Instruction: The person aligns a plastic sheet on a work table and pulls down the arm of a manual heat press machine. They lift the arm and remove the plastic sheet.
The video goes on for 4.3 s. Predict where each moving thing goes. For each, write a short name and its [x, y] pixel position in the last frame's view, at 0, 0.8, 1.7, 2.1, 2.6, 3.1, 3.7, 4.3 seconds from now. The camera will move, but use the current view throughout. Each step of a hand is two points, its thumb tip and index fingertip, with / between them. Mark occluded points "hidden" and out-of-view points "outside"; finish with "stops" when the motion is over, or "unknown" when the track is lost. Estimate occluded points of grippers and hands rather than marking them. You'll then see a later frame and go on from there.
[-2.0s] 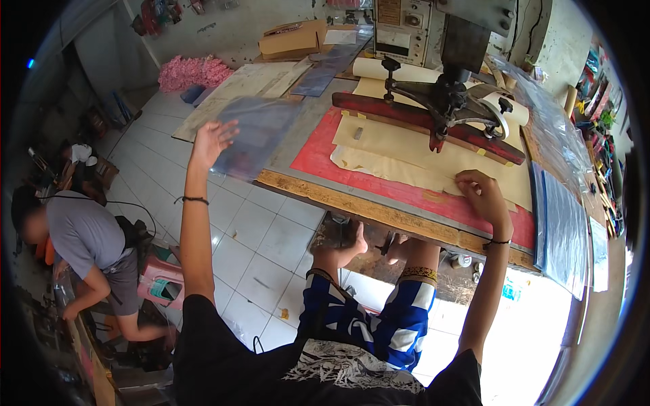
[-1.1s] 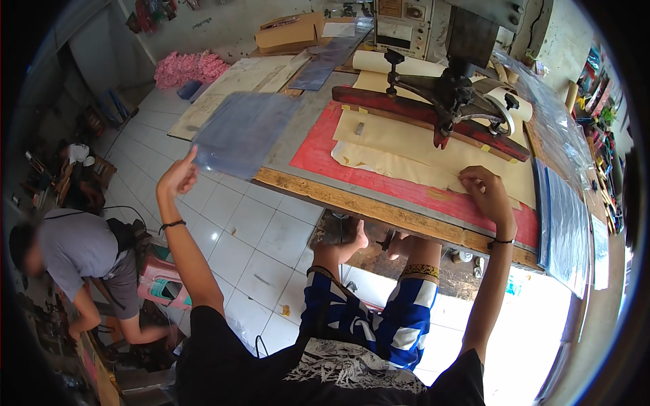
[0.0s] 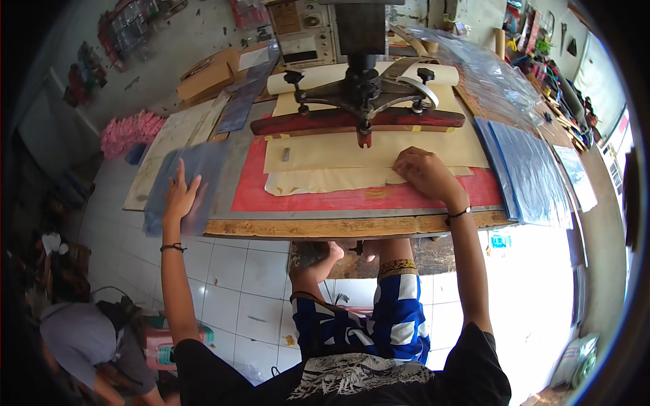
left hand: [199, 169]/[180, 153] [221, 77]/[256, 92] [362, 328]/[249, 302] [265, 373]/[247, 343] [248, 98]/[247, 90] [266, 132]/[266, 126] stops
right hand: [405, 169]/[400, 168] [476, 86]/[475, 82] [472, 97]/[465, 106] [470, 99]/[464, 108] [450, 119]/[451, 116] [450, 128]/[452, 118] stops

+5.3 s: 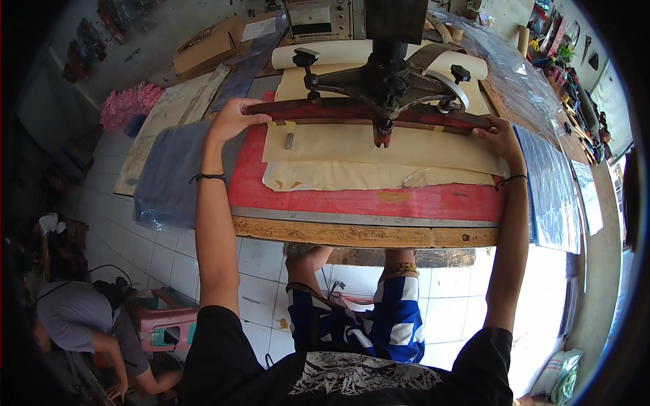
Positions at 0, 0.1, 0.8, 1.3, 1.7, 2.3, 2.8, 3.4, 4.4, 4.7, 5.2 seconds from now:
left hand: [269, 119]/[271, 108] [269, 119]/[270, 109] [270, 119]/[271, 109] [269, 119]/[270, 107] [269, 119]/[270, 108] [266, 119]/[266, 108] [268, 119]/[268, 107] [267, 117]/[269, 107] [264, 115]/[264, 101] stops
right hand: [473, 131]/[476, 120] [473, 130]/[476, 119] [473, 132]/[477, 122] [473, 130]/[477, 120] [473, 131]/[477, 120] [472, 130]/[475, 119] [471, 131]/[474, 120] [473, 130]/[475, 119] [478, 123]/[477, 118] [484, 114]/[479, 112] [482, 117]/[480, 116]

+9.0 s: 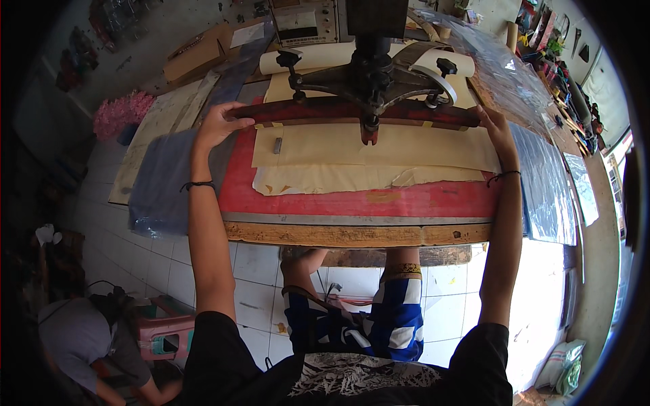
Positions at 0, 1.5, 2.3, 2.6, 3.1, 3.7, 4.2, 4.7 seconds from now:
left hand: [252, 121]/[251, 110] [255, 123]/[251, 114] [254, 123]/[252, 113] [255, 122]/[253, 113] [224, 90]/[236, 104] [233, 93]/[239, 107] stops

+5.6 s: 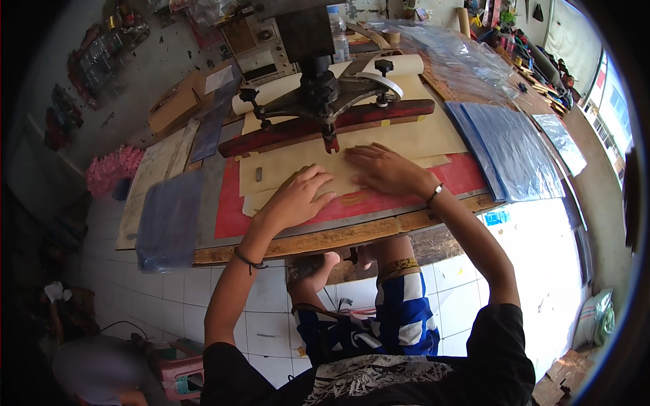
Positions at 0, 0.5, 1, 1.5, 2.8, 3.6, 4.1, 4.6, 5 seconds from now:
left hand: [333, 194]/[328, 182] [312, 169]/[305, 149] [294, 165]/[283, 150] [316, 173]/[307, 149] [326, 182]/[317, 154] [353, 208]/[360, 180] [354, 207]/[356, 177] [345, 212]/[342, 190] [343, 213]/[341, 191]

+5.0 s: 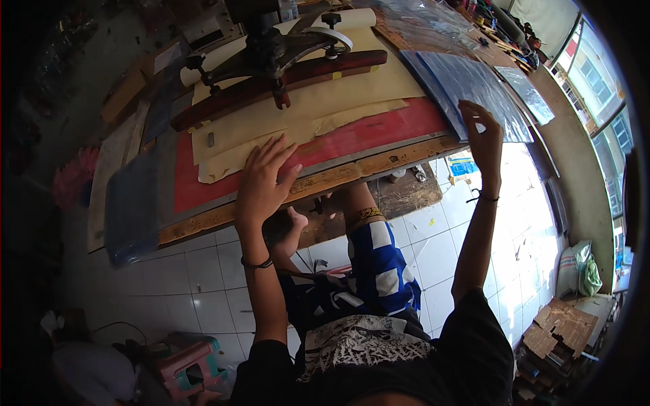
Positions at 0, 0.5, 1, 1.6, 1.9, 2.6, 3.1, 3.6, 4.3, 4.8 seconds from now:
clear plastic sheet: [479, 93] [479, 93] [476, 94] [472, 92] [475, 94] [541, 87] [377, 157] [375, 162] [324, 194] [313, 194]
right hand: [463, 114]/[458, 102] [476, 134]/[478, 128] [477, 128]/[479, 129] [472, 124]/[477, 125] [502, 98]/[500, 103] [569, 64]/[566, 51] [362, 239]/[357, 226] [409, 166]/[421, 139] [384, 135]/[388, 113] [364, 126]/[361, 118]

